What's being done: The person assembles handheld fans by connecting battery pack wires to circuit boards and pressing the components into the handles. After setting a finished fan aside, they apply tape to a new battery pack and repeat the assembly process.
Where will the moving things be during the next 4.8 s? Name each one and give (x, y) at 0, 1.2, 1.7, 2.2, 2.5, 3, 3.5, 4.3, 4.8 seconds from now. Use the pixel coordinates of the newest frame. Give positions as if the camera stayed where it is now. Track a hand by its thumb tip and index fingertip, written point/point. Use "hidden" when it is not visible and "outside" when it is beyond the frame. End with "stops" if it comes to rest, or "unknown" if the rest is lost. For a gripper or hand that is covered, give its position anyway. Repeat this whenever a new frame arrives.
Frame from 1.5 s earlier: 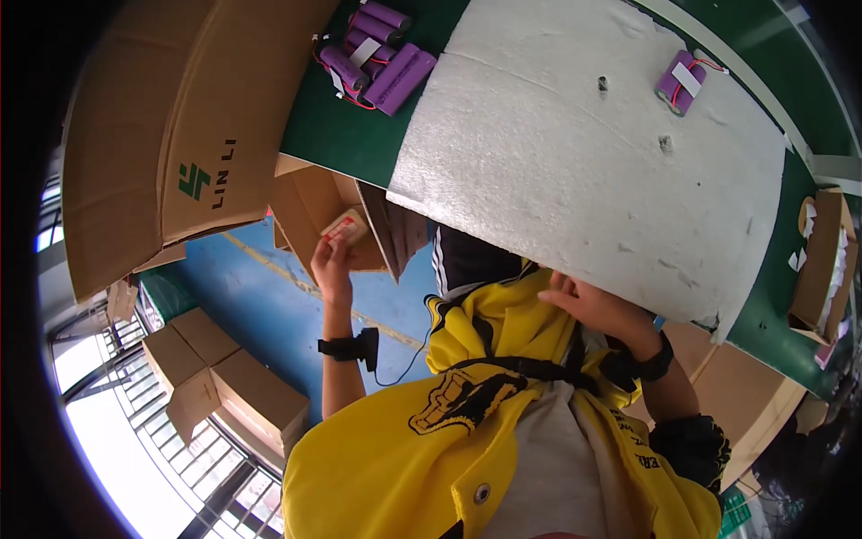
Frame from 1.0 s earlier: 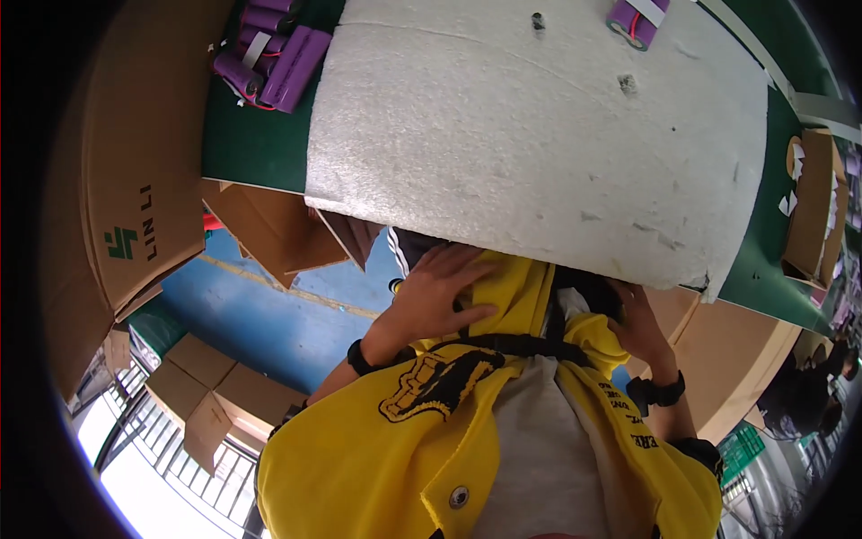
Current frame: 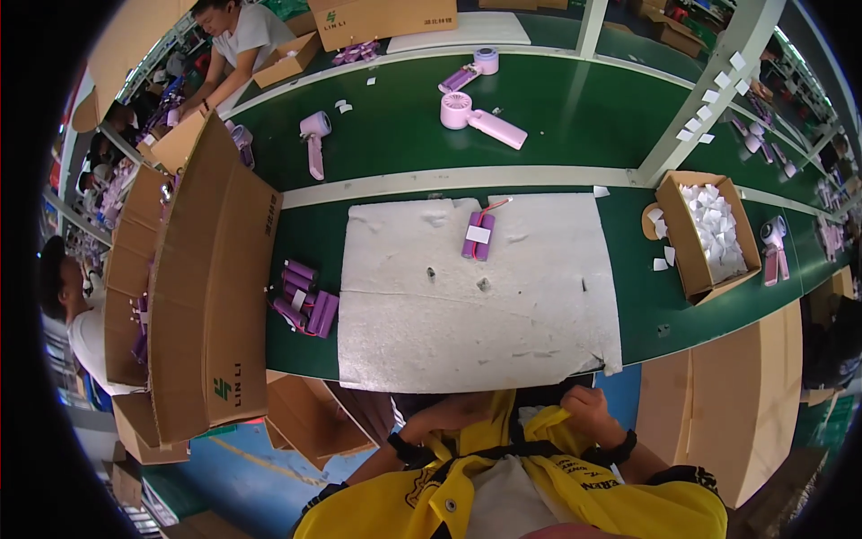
pink handheld fan: (477, 120) (477, 120) (477, 120) (554, 130) (649, 198) hidden hidden (650, 223) (650, 223)
pink fan with open handle: (315, 140) (315, 140) (315, 140) (315, 140) (315, 140) (397, 163) (392, 210) (545, 226) (532, 252)
left hand: (491, 414)/(493, 390) (454, 376)/(463, 368) (458, 400)/(461, 384) (410, 436)/(424, 414) (382, 382)/(383, 361) (400, 320)/(400, 315) (399, 330)/(398, 321) (422, 311)/(422, 275) (485, 234)/(479, 211)
right hand: (556, 411)/(559, 399) (543, 404)/(553, 389) (556, 326)/(525, 295) (581, 156)/(584, 128) (671, 224)/(671, 193) (434, 121)/(432, 94) (509, 186)/(493, 175) (581, 281)/(567, 266) (545, 323)/(524, 301)

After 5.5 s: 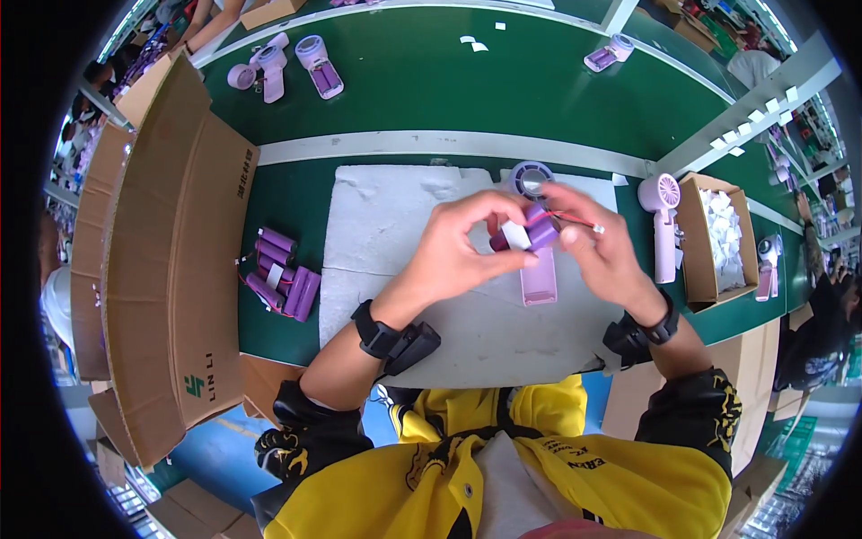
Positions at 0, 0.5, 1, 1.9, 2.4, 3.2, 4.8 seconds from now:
purple battery pack: (525, 232) (588, 223) (594, 246) (607, 296) hidden hidden (549, 258)
left hand: (524, 260)/(517, 218) (508, 263)/(509, 235) (497, 262)/(504, 245) (447, 247)/(477, 241) (465, 253)/(488, 236) (504, 261)/(505, 249) (485, 260)/(495, 231)
right hand: (551, 240)/(536, 210) (572, 206)/(569, 213) (518, 261)/(516, 247) (583, 343)/(601, 318) (547, 244)/(553, 221) (519, 258)/(521, 250) (513, 263)/(515, 258)

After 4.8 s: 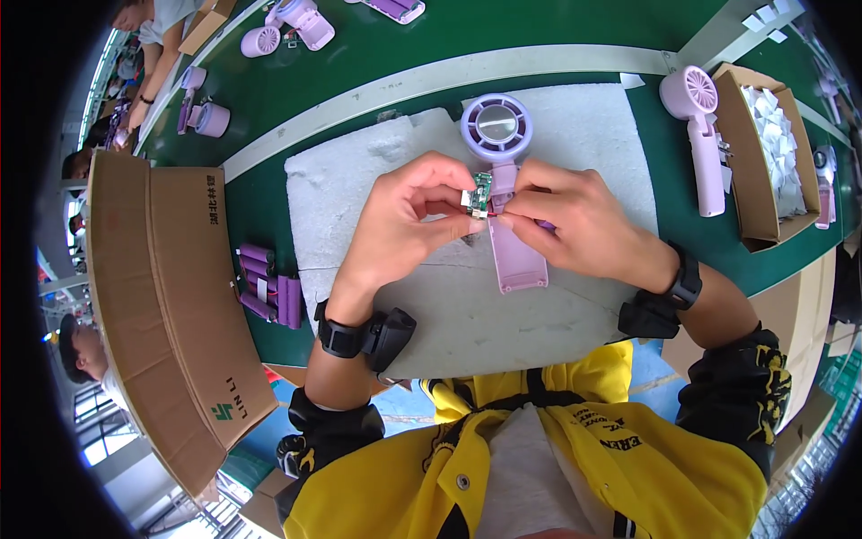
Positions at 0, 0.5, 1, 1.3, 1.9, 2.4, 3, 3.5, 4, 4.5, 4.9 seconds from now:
purple battery pack: (544, 222) (548, 227) (546, 211) (553, 210) (561, 204) (565, 201) (577, 194) (576, 212) (575, 212) (587, 225) (536, 259)
pink fan with open handle: (506, 189) (506, 189) (506, 189) (506, 189) (506, 189) (506, 189) (513, 189) (513, 192) (513, 189) (511, 200) (487, 193)
left hand: (477, 227)/(480, 190) (482, 225)/(485, 191) (489, 222)/(505, 181) (489, 217)/(502, 175) (493, 212)/(501, 183) (500, 211)/(506, 185) (504, 223)/(520, 175) (503, 214)/(521, 175) (503, 205)/(523, 173) (505, 202)/(532, 184) (490, 197)/(521, 173)
right hand: (514, 223)/(513, 217) (512, 224)/(516, 216) (515, 214)/(509, 169) (518, 212)/(515, 172) (519, 209)/(514, 170) (526, 204)/(520, 170) (541, 198)/(537, 176) (541, 205)/(538, 186) (540, 200)/(538, 182) (575, 244)/(551, 210) outside

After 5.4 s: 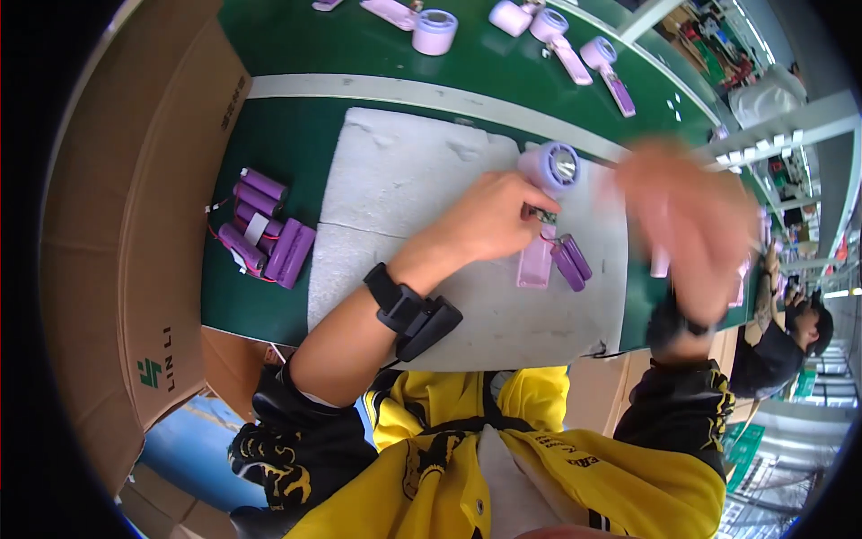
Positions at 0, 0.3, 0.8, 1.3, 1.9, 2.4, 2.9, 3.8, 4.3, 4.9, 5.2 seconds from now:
purple battery pack: (571, 261) (571, 261) (571, 261) (571, 261) (571, 261) (571, 261) (571, 261) (583, 245) (561, 236) stops
pink fan with open handle: (543, 212) (555, 215) (567, 217) (556, 218) (555, 252) (555, 223) (549, 218) (535, 201) stops
pink fan with open handle: (559, 43) (571, 47) (544, 1) (374, 27) (289, 122) (285, 159) stops
pink fan with open handle: (510, 16) (510, 16) (510, 16) (410, 53) (300, 133) (307, 113) stops
pink fan with open handle: (418, 26) (418, 26) (418, 26) (418, 26) (418, 26) (391, 62) (356, 84) stops
left hand: (528, 219)/(550, 207) (551, 223)/(565, 216) (569, 224)/(577, 217) (566, 221)/(571, 219) (565, 216)/(568, 214) (562, 226)/(568, 219) (538, 232)/(560, 216) (528, 219)/(545, 194) (530, 218)/(544, 196) (526, 222)/(538, 201) unknown
right hand: (644, 218)/(621, 183) (572, 78)/(594, 54) (547, 20)/(575, 24) (435, 55)/(423, 30) (329, 99)/(356, 45) (439, 84)/(427, 53) (572, 164)/(562, 124) (588, 236)/(571, 220) (572, 254)/(577, 249) stops

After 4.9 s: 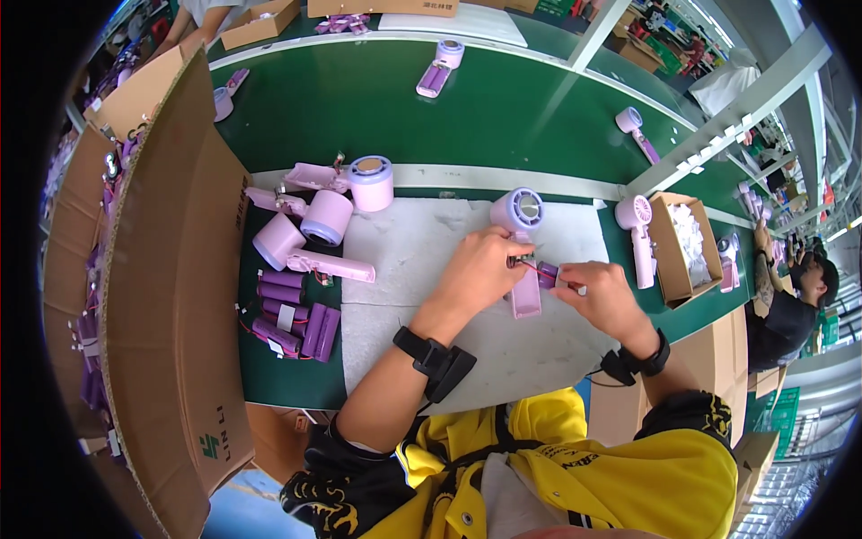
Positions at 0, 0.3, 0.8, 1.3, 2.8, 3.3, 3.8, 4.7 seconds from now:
purple battery pack: (550, 276) (548, 276) (543, 276) (553, 276) (578, 262) (539, 297) (524, 293) (530, 287)
right hand: (563, 291)/(566, 284) (561, 287)/(563, 282) (554, 291)/(557, 286) (676, 225)/(679, 224) (614, 262)/(556, 241) (540, 339)/(533, 264) (526, 330)/(524, 278) (537, 318)/(546, 293)

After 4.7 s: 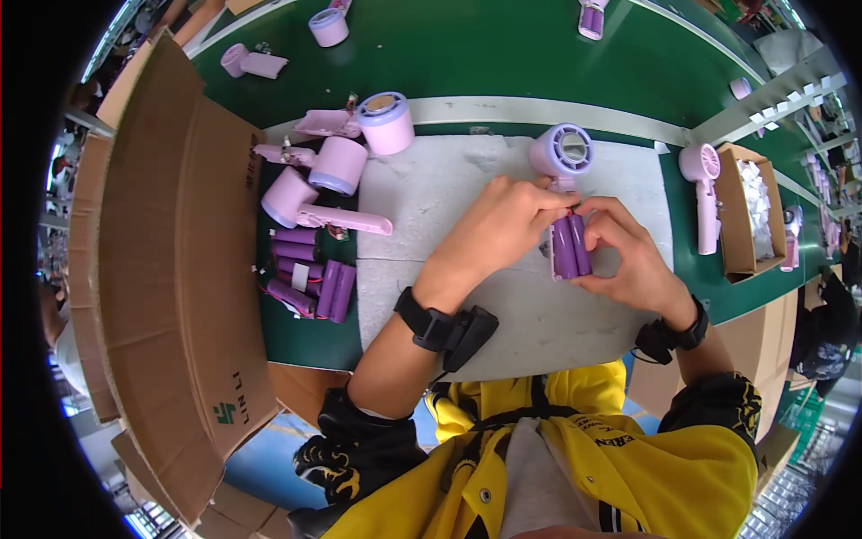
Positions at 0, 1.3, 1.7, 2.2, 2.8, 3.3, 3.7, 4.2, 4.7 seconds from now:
purple battery pack: (570, 245) (575, 233) (584, 263) (581, 261) (523, 44) stops
pink fan with open handle: (566, 197) (579, 183) (585, 211) (577, 213) (498, 21) stops
pink fan with open handle: (252, 62) (252, 62) (252, 62) (252, 62) (252, 62) (252, 62) (252, 62) (371, 25) (522, 154)
left hand: (556, 209)/(574, 192) (547, 251)/(559, 199) (562, 259)/(570, 213) (572, 248)/(585, 209) (584, 207)/(590, 176) (603, 206)/(609, 184) (610, 200)/(614, 184) (618, 220)/(617, 210) (585, 144)/(562, 128)
right hand: (579, 278)/(590, 251) (560, 268)/(570, 230) (565, 233)/(573, 228) (593, 272)/(587, 239) outside unknown

